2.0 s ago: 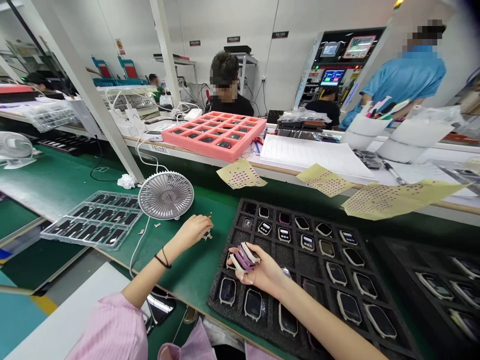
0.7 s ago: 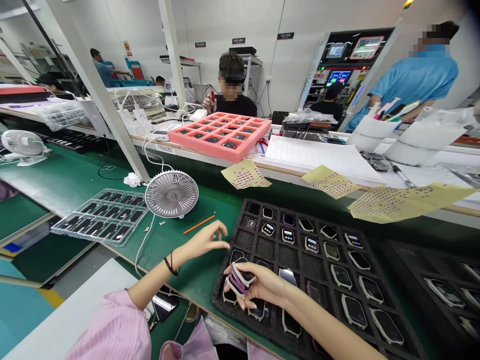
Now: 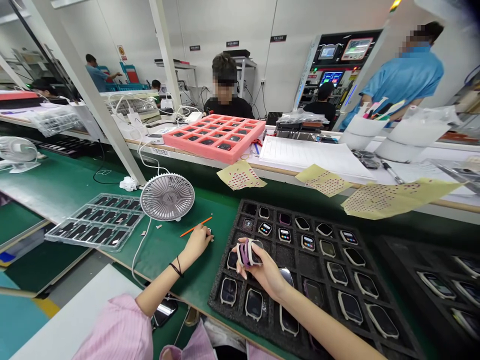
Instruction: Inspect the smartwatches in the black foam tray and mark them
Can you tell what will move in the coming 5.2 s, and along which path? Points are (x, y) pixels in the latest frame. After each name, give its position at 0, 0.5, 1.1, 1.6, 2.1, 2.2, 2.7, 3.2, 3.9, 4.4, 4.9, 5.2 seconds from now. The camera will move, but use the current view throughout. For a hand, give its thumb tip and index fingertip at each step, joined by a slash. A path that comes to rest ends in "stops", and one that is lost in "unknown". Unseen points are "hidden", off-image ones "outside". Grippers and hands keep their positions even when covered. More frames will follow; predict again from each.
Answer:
stack of purple and cream smartwatches: (247, 253) (256, 247) (258, 247) (264, 248) (263, 246) (264, 246) (260, 246) (268, 242) (291, 238) (296, 249) (307, 240) (308, 240)
left hand: (210, 236)/(210, 239) (214, 232)/(213, 233) (237, 234)/(233, 236) (258, 248)/(252, 253) (254, 246)/(254, 255) (253, 244)/(252, 256) (251, 257)/(248, 258) (257, 256)/(254, 252) (286, 245)/(295, 231) (300, 262)/(307, 242) (297, 243)/(291, 221) (283, 223)/(285, 221)
right hand: (250, 244)/(240, 242) (257, 239)/(251, 234) (258, 242)/(254, 232) (262, 245)/(260, 233) (261, 244)/(260, 232) (261, 244)/(260, 232) (256, 244)/(254, 233) (262, 241)/(263, 227) (290, 240)/(291, 219) (295, 251)/(290, 245) (304, 236)/(299, 233) (304, 236)/(298, 233)

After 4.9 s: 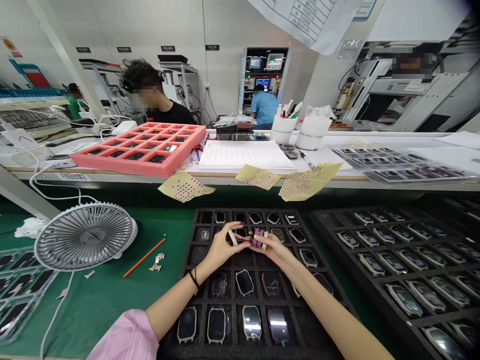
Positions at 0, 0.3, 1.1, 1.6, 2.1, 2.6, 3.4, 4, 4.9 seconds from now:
left hand: (248, 245)/(242, 224) (234, 229)/(237, 225) (237, 238)/(238, 227) stops

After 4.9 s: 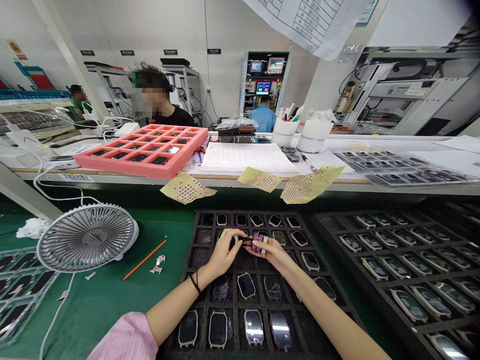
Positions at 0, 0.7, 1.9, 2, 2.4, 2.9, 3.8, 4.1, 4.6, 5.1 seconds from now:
stack of purple and cream smartwatches: (259, 243) (259, 243) (259, 243) (259, 243) (259, 244) (253, 250) (239, 264) (242, 257) hidden hidden
cream-framed smartwatch: hidden (235, 241) (235, 241) (235, 241) (234, 239) (199, 252) (202, 255) stops
right hand: (254, 241)/(251, 238) (254, 242)/(251, 238) (254, 241)/(251, 238) (254, 241)/(251, 238) (253, 243)/(249, 240) (248, 246)/(242, 244) (234, 254)/(231, 258) (254, 247)/(253, 254) (241, 273)/(234, 252) (250, 315)/(243, 278)

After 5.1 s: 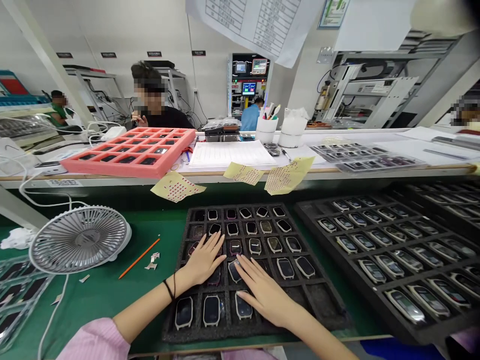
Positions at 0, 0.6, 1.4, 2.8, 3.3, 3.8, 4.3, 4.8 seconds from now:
stack of cream-framed smartwatches: hidden hidden hidden hidden (305, 263) (275, 258) (244, 252) (183, 262)
left hand: (223, 257)/(225, 238) (279, 251)/(279, 239) (302, 255)/(300, 241) (314, 279)/(312, 270) (304, 269)/(304, 258) (295, 277)/(295, 267) (248, 262)/(248, 241) (188, 258)/(190, 251)
right hand: (239, 294)/(232, 264) (248, 303)/(237, 276) (246, 308)/(235, 283) (245, 302)/(235, 280) (246, 301)/(234, 279) (246, 307)/(235, 290) (260, 254)/(255, 247) (200, 269)/(193, 253)

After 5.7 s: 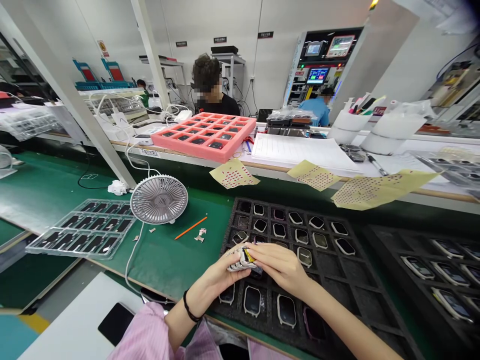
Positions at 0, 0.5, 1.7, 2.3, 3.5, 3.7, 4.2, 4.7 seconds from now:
stack of cream-framed smartwatches: (241, 260) (242, 258) (276, 283) (290, 293) (287, 290) (283, 288) (279, 277) (277, 278)
left hand: (243, 254)/(246, 247) (242, 249)/(243, 247) (267, 268)/(275, 255) (244, 243)/(247, 232) (202, 233)/(203, 231) (202, 233)/(202, 231) (200, 228)/(203, 225) (256, 255)/(252, 255)
right hand: (259, 262)/(245, 251) (251, 272)/(247, 244) (273, 272)/(267, 256) (290, 284)/(279, 269) (289, 283)/(278, 267) (282, 280)/(272, 265) (284, 273)/(271, 255) (276, 279)/(274, 257)

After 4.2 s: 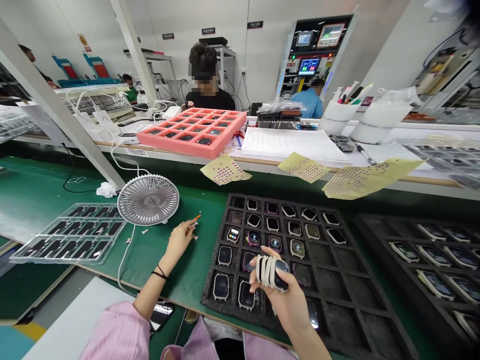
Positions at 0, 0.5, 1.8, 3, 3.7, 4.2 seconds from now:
stack of cream-framed smartwatches: (271, 272) (267, 273) (259, 301) (259, 273) (237, 295) (256, 273)
left hand: (193, 227)/(197, 224) (247, 251)/(243, 251) (244, 308)/(245, 279) (239, 281)/(253, 284) (225, 281)/(223, 260) (195, 238)/(193, 241)
right hand: (275, 267)/(263, 250) (267, 275)/(265, 253) (263, 311)/(245, 270) (260, 259)/(240, 242) (236, 282)/(224, 259) (257, 265)/(251, 239)

